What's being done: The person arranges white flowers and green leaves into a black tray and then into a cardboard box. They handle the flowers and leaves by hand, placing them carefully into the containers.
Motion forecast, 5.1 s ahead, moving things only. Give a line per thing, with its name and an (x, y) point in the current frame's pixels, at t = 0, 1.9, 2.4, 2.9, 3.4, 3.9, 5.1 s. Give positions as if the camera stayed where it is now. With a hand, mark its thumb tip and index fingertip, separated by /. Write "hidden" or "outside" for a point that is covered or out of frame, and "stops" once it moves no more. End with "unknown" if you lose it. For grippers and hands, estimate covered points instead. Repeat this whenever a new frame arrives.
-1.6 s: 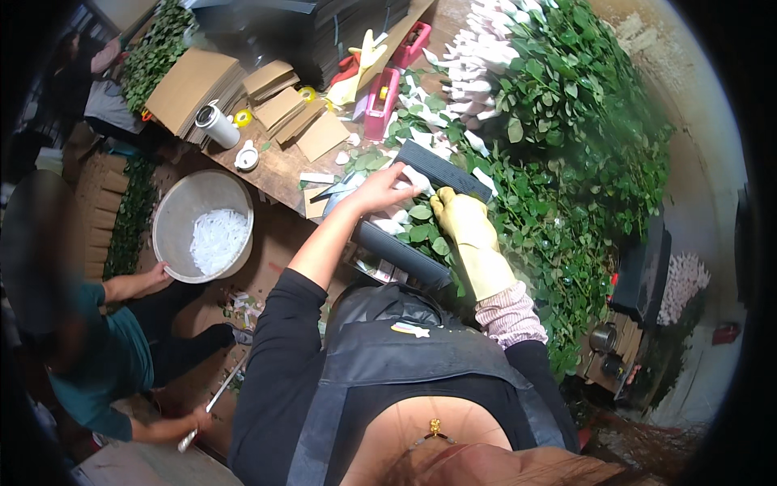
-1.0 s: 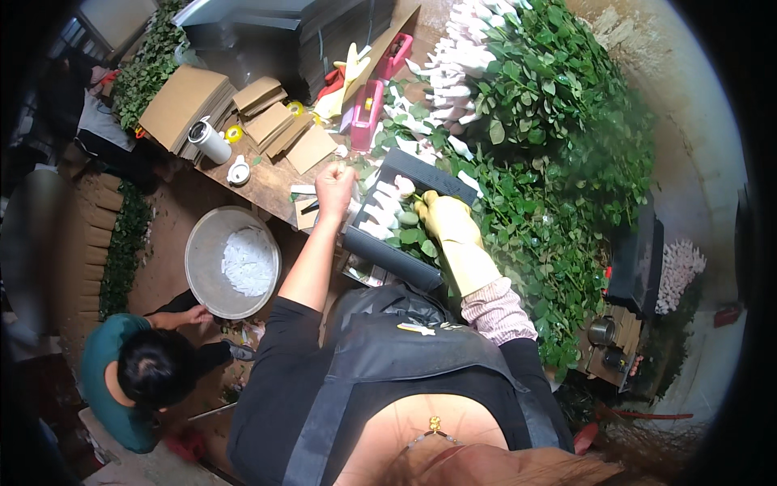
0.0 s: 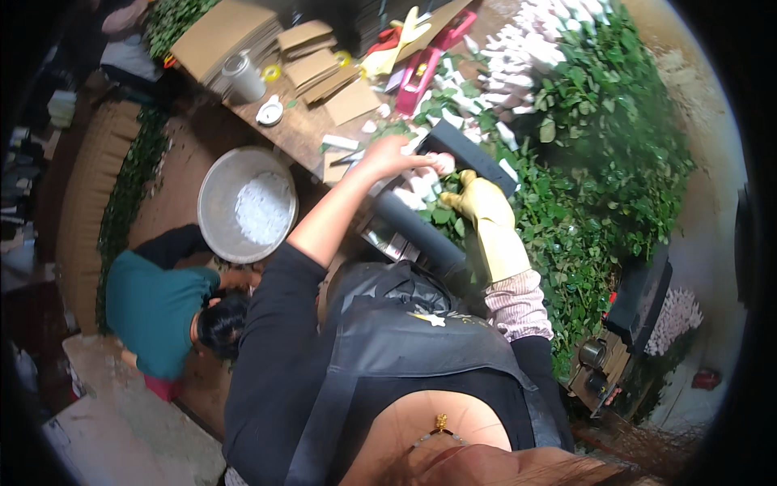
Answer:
bunch of pale pink roses: (429, 177) (428, 180) (422, 170) (441, 190) (430, 191) (424, 188) (427, 183)
white foam bud sleeves: (410, 148) (401, 181) (397, 186) (423, 213) (330, 159) hidden hidden
left hand: (424, 158)/(405, 156) (409, 187)/(389, 183) (418, 199)/(409, 197) (425, 214)/(424, 212) (341, 147)/(330, 150) (323, 175)/(330, 163) (399, 217)/(422, 161)
right hand: (446, 197)/(466, 181) (432, 215)/(440, 207) (437, 224)/(446, 218) (447, 244)/(454, 242) (434, 232)/(440, 228) (420, 221)/(427, 225) (428, 230)/(425, 220)

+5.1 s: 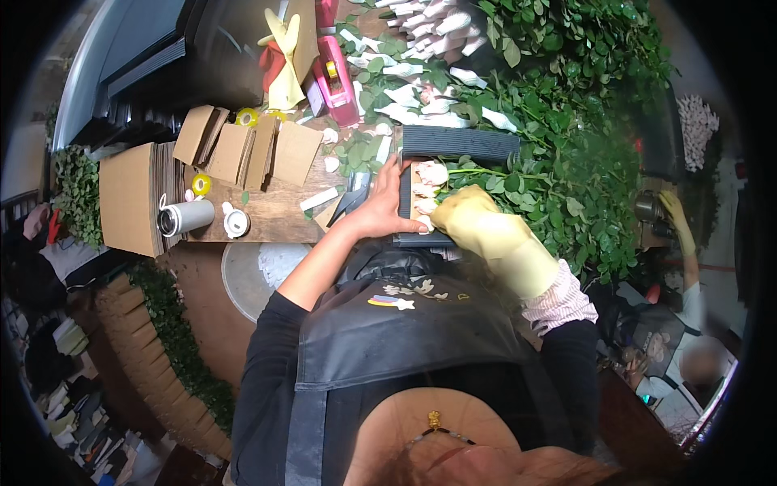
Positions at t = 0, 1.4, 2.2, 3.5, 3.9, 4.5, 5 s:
small brown cardboard divider: (295, 153) (295, 153) (295, 153) (295, 153) (295, 153) (396, 202) (432, 191)
left hand: (422, 232)/(402, 160) (423, 201)/(416, 185) (420, 183)/(409, 165) (309, 167)/(295, 152) (288, 178)/(277, 167) (392, 238)/(360, 184) (414, 206)/(418, 180)
right hand: (456, 228)/(447, 220) (447, 193)/(452, 174) (441, 184)/(444, 174) (463, 207)/(467, 186) (427, 225)/(428, 201) (414, 224)/(415, 213) (449, 185)/(453, 192)

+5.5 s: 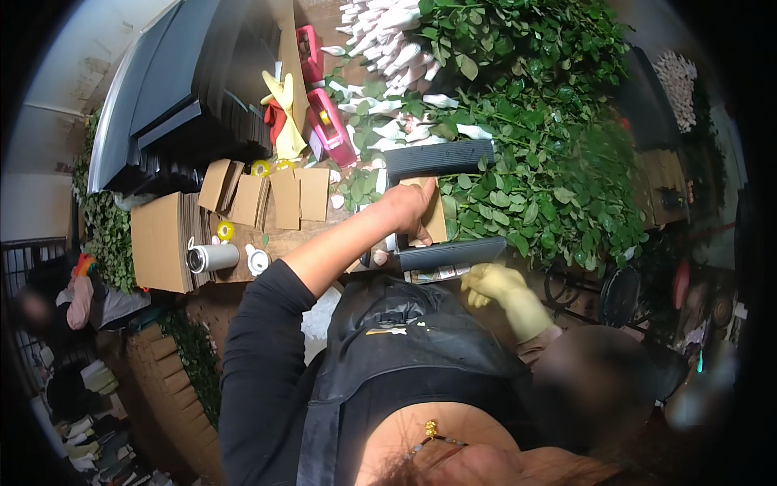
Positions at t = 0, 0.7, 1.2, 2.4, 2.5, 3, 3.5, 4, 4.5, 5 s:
small brown cardboard divider: (427, 211) (429, 183) (410, 184) hidden hidden hidden hidden hidden hidden hidden
black stapler: (353, 239) (353, 239) hidden (379, 216) (386, 211) (394, 216) (400, 242) (391, 196) (391, 180) (395, 228)
left hand: (421, 245)/(419, 190) (418, 186)/(416, 182) (428, 227)/(435, 206) (373, 242)/(366, 210) (372, 240)/(376, 206) (374, 240)/(370, 225) (379, 246)/(379, 240) (371, 208)/(372, 205) (367, 179)/(369, 177) (403, 260)/(385, 216)
right hand: (462, 274)/(463, 286) (440, 199)/(438, 188) (428, 156)/(418, 126) (448, 211)/(436, 199) (447, 212)/(436, 199) (448, 211)/(434, 198) (440, 208)/(448, 196) (447, 211)/(440, 195) (442, 213)/(438, 198) (380, 271)/(395, 210)

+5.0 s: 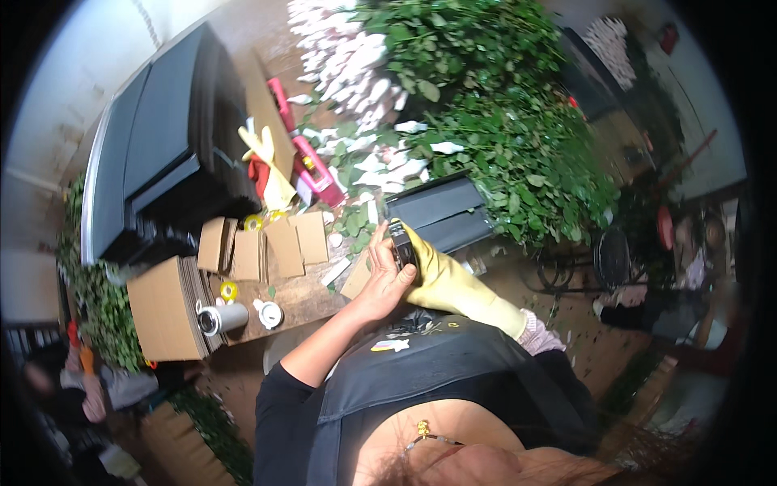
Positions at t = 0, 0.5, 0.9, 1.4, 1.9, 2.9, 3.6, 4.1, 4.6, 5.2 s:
black stapler: (402, 247) (500, 202) (480, 215) (483, 217) (445, 228) (356, 255) stops
left hand: (420, 271)/(392, 236) (448, 244)/(446, 186) (447, 243)/(446, 200) (450, 242)/(450, 201) (449, 243)/(426, 204) (320, 165)/(326, 178) (336, 203)/(330, 211) (418, 229)/(396, 241) (352, 218)/(342, 216) (339, 207)/(346, 214)
right hand: (402, 284)/(403, 226) (495, 209)/(489, 193) (507, 237)/(510, 219) (496, 232)/(499, 218) (462, 230)/(464, 197) (453, 246)/(458, 217) (485, 237)/(487, 210) (478, 237)/(475, 211) (435, 206)/(427, 194) (353, 213)/(343, 219)

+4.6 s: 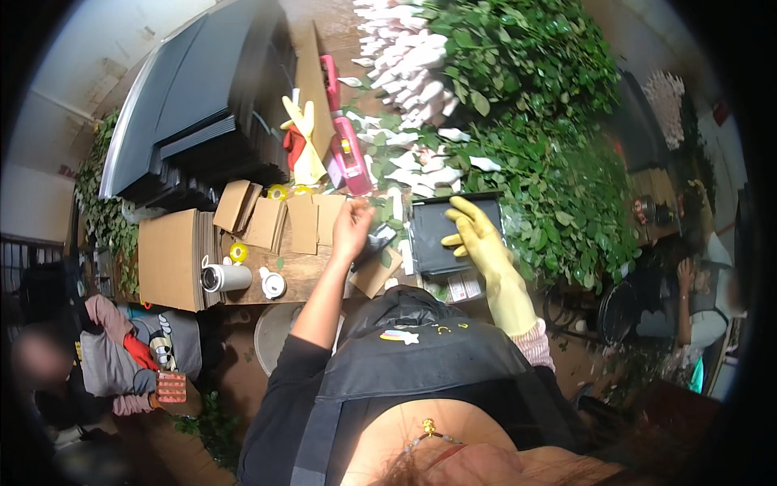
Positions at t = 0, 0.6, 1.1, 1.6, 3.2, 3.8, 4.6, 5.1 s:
black corrugated bouquet wrapper: (455, 234) (462, 230) (462, 230) (462, 230) (462, 230) (488, 229) (541, 370) (547, 432)
left hand: (376, 210)/(367, 206) (366, 197)/(371, 205) (366, 182)/(367, 195) (426, 190)/(426, 186) (370, 261)/(366, 252) (426, 196)/(459, 210) (530, 395)/(546, 350) (526, 469)/(559, 430)
right hand: (460, 220)/(456, 205) (378, 207)/(367, 210) (383, 256)/(390, 257) (464, 294)/(443, 298) (398, 270)/(409, 253) (434, 276)/(463, 279) (570, 409)/(559, 390) (571, 453)/(565, 436)

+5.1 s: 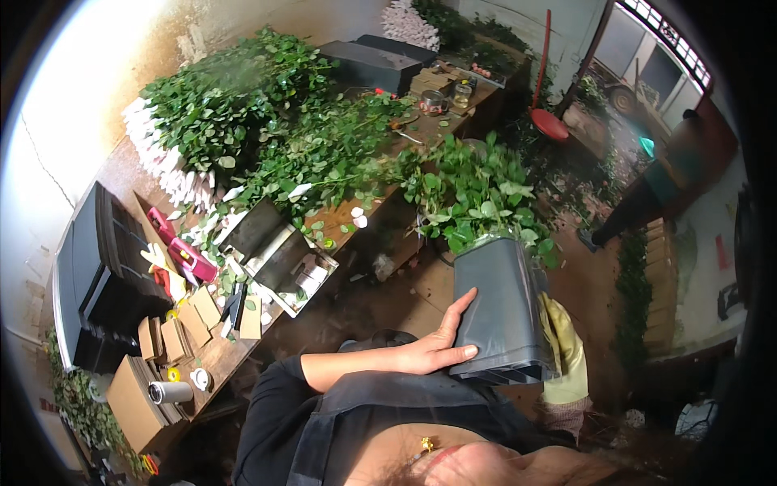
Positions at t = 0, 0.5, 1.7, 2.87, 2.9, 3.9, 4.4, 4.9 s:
black corrugated bouquet wrapper: (500, 310) (532, 321) (523, 319) (525, 351) (521, 356) (452, 384) (481, 382) (482, 377)
bunch of pale pink roses: hidden hidden (524, 319) (522, 351) (519, 356) (446, 381) (469, 379) (467, 372)
single leafy rose stem: (303, 190) (324, 174) (329, 195) (410, 292) (412, 298) (367, 313) (372, 314) (361, 313)
left hand: (476, 351)/(473, 290) (342, 182)/(341, 166) (319, 196)/(315, 201) (402, 289)/(402, 297) (404, 291)/(404, 300) (363, 294)/(356, 300) (365, 306)/(360, 311) (357, 314)/(353, 318)
right hand: (557, 299)/(534, 295) (561, 311)/(540, 306) (532, 310)/(519, 311) (523, 348)/(510, 347) (523, 352)/(509, 349) (452, 415)/(448, 404) (490, 406)/(482, 394) (489, 401)/(476, 395)

